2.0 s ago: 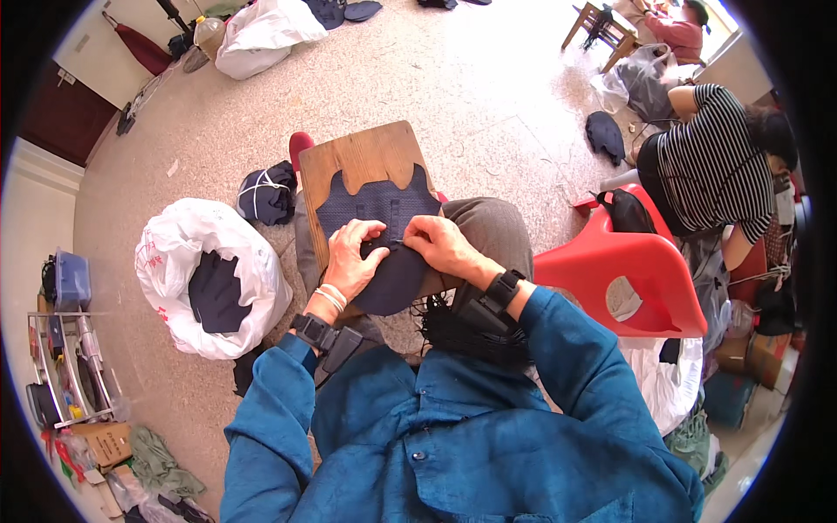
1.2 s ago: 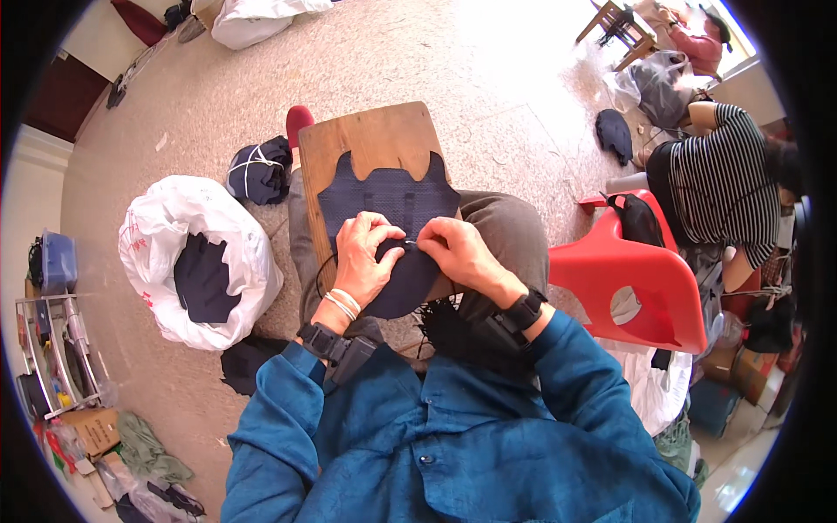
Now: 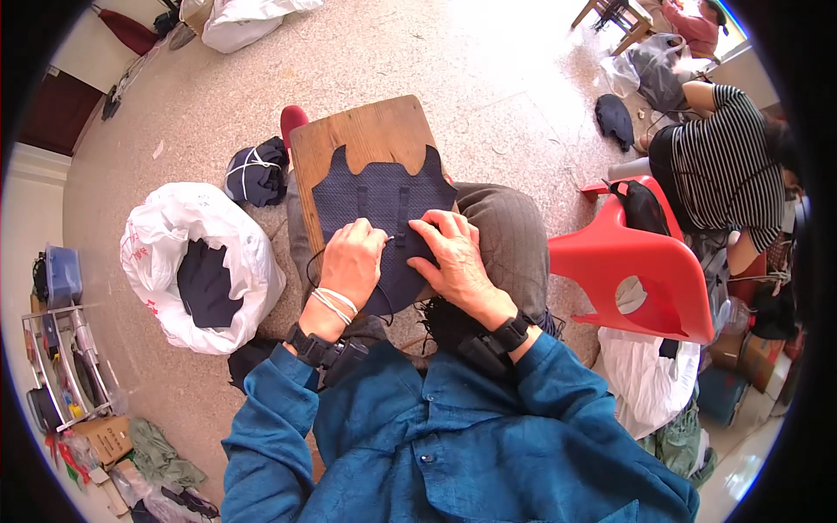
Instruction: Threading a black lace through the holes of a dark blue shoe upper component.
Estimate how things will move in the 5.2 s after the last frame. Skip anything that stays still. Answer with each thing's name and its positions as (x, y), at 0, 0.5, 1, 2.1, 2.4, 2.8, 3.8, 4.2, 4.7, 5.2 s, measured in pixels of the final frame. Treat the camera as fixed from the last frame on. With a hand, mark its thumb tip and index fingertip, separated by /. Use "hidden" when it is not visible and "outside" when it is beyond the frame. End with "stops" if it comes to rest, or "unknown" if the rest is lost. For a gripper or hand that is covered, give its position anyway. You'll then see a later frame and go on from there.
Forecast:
black lace: (391, 238) (393, 238) (396, 234) (392, 239) (394, 238) (392, 237) (387, 236) (394, 270) (428, 332) (406, 237)
left hand: (381, 242)/(380, 239) (382, 242)/(383, 239) (385, 238)/(388, 234) (379, 237)/(381, 235) (385, 240)/(385, 235) (382, 236)/(381, 236) (374, 235)/(373, 233) (392, 278)/(391, 271) (407, 325)/(419, 321) (394, 252)/(392, 242)

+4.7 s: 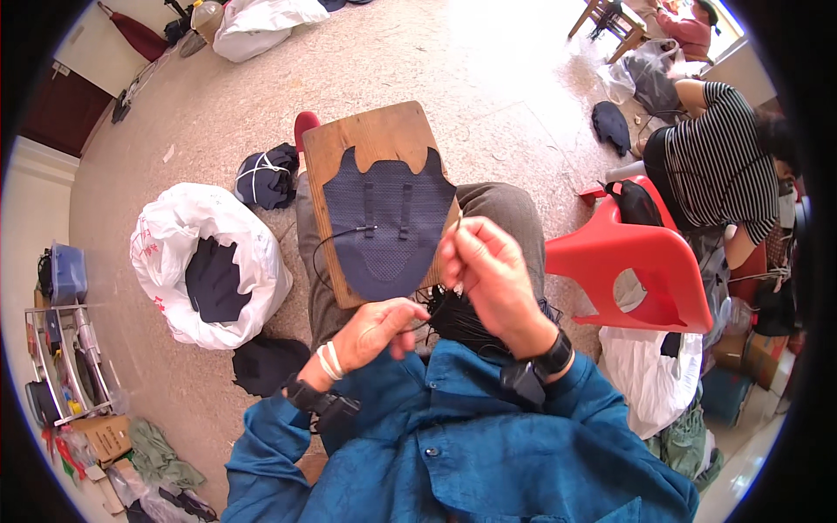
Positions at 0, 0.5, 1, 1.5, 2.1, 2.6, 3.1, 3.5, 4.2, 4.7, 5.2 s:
dark blue shoe upper: (388, 222) (387, 217) (388, 219) (388, 218) (386, 219) (384, 220) (387, 234) (398, 244) (407, 378) (412, 377) (380, 269)
black lace: (429, 311) (408, 229) (406, 234) (405, 234) (399, 234) (406, 228) (402, 235) (416, 244) (418, 370) (431, 368) (399, 263)
left hand: (409, 306)/(421, 305) (397, 243)/(395, 233) (394, 249)/(397, 234) (393, 250)/(398, 237) (394, 249)/(398, 236) (388, 264)/(374, 193) (386, 237)/(371, 178) (397, 235)/(406, 228) (417, 359)/(420, 339) (422, 359)/(422, 343) (401, 235)/(392, 198)
right hand: (464, 230)/(451, 235) (424, 229)/(425, 226) (421, 238)/(422, 232) (419, 236)/(420, 234) (413, 235)/(412, 230) (417, 229)/(418, 227) (413, 234)/(415, 231) (426, 244)/(428, 239) (439, 386)/(436, 370) (443, 373)/(441, 370) (412, 267)/(414, 267)

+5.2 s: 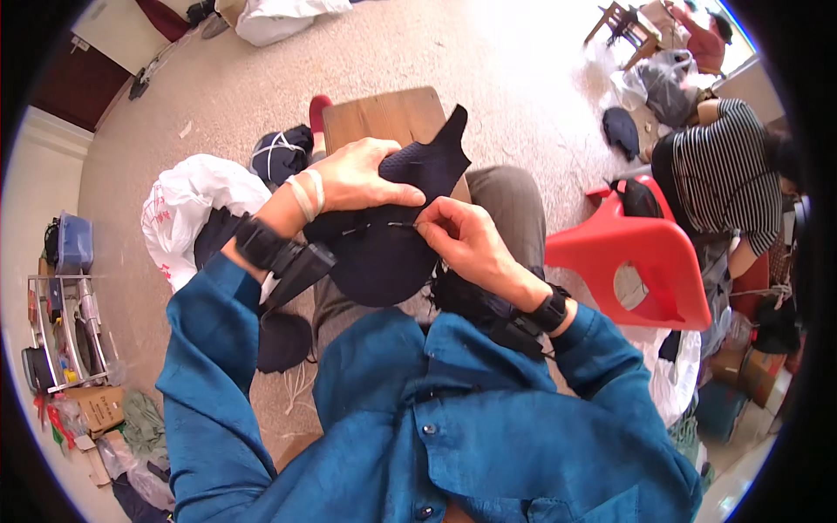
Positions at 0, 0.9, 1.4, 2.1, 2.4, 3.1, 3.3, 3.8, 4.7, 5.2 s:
dark blue shoe upper: (390, 228) (398, 198) (399, 189) (402, 189) (401, 189) (401, 190) (401, 189) (402, 192) (391, 192) (391, 192)
black lace: (408, 225) (395, 203) (404, 194) (406, 192) (405, 192) (410, 194) (411, 196) (415, 192) (391, 193) (386, 192)
left hand: (412, 198)/(406, 167) (384, 196)/(382, 196) (389, 194)/(389, 186) (396, 196)/(394, 190) (394, 193)/(394, 190) (396, 195)/(397, 191) (398, 197)/(397, 193) (398, 196)/(401, 189) (356, 198)/(353, 195) (343, 226)/(338, 223)
right hand: (421, 229)/(422, 230) (411, 202)/(414, 201) (427, 204)/(424, 190) (421, 192)/(417, 187) (419, 190)/(415, 182) (427, 184)/(418, 178) (426, 185)/(417, 179) (422, 184)/(415, 179) (426, 182)/(417, 170) (415, 176)/(407, 172)

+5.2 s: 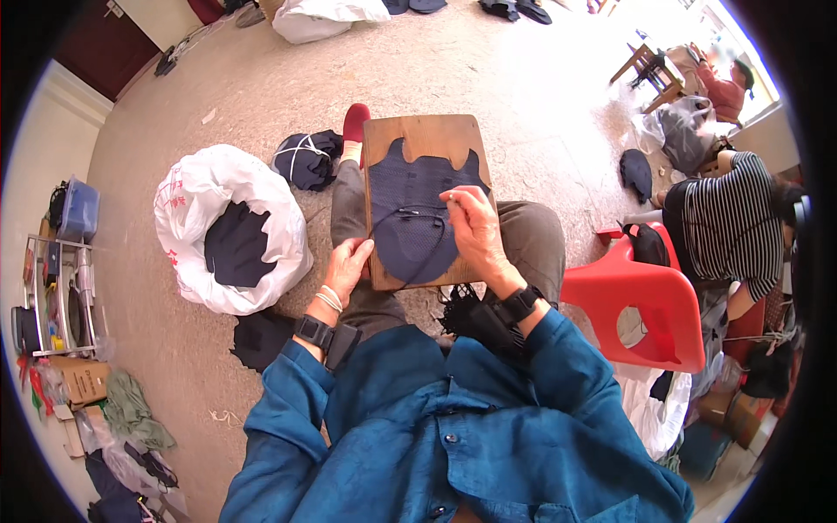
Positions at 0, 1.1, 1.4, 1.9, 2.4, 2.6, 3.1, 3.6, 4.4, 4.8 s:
dark blue shoe upper: (421, 216) (421, 216) (421, 216) (426, 219) (426, 222) (425, 224) (426, 223) (428, 224) (438, 225) (438, 225)
black lace: (418, 216) (433, 218) (439, 225) (419, 218) (412, 217) (413, 224) (413, 223) (415, 223) (441, 229) (434, 223)
left hand: (370, 242)/(364, 239) (392, 243)/(389, 242) (394, 223)/(390, 218) (405, 213)/(402, 214) (399, 221)/(398, 216) (403, 223)/(400, 221) (403, 224)/(401, 223) (404, 218)/(402, 218) (435, 211)/(434, 207) (435, 208)/(435, 213)
right hand: (452, 204)/(444, 200) (491, 193)/(478, 193) (493, 200)/(483, 201) (432, 215)/(428, 211) (423, 219)/(424, 215) (425, 225)/(425, 221) (426, 223)/(429, 219) (426, 220)/(429, 217) (453, 200)/(451, 198) (452, 194)/(444, 180)

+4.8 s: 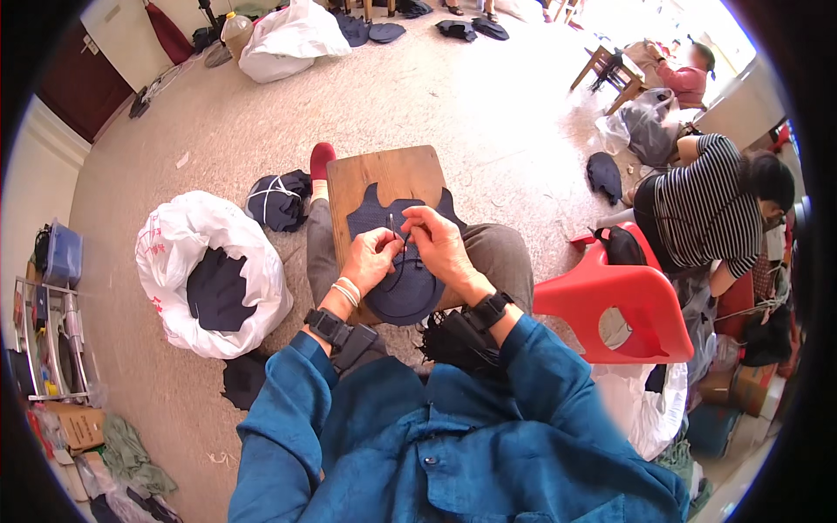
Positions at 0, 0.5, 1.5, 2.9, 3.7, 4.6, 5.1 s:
black lace: (402, 255) (401, 250) (383, 250) (432, 233) (451, 167) (417, 191) (433, 206)
left hand: (401, 241)/(403, 245) (405, 240)/(410, 246) (384, 246)/(391, 250) (404, 291)/(394, 235) (422, 321)/(429, 294) (411, 242)/(402, 221) (405, 256)/(399, 254)
right hand: (416, 225)/(407, 213) (421, 223)/(413, 205) (392, 239)/(386, 235) (470, 171)/(457, 176) (439, 97)/(427, 103) (405, 135)/(393, 146) (438, 143)/(424, 151)

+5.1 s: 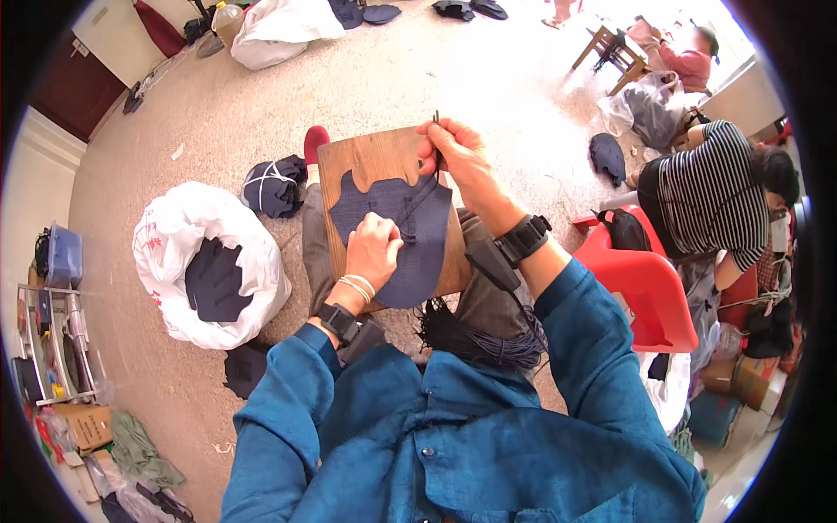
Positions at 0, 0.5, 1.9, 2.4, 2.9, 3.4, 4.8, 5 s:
dark blue shoe upper: (396, 235) (394, 232) (389, 224) (355, 194) (369, 226) (376, 231) (382, 225) (381, 226)
black lace: (426, 190) (417, 185) (388, 186) (392, 152) (372, 226) (361, 226) (362, 219) (372, 223)
left hand: (400, 241)/(394, 240) (424, 292)/(428, 268) (400, 265)/(400, 240) (394, 166)/(404, 171) (425, 218)/(432, 227) (330, 205)/(348, 208) (329, 199)/(346, 200) (331, 200)/(348, 201)
right hand: (430, 124)/(415, 133) (408, 112)/(395, 122) (347, 124)/(341, 132) (396, 115)/(374, 124) (462, 189)/(440, 185) (401, 228)/(398, 218) (384, 249)/(386, 246) (399, 224)/(398, 220)

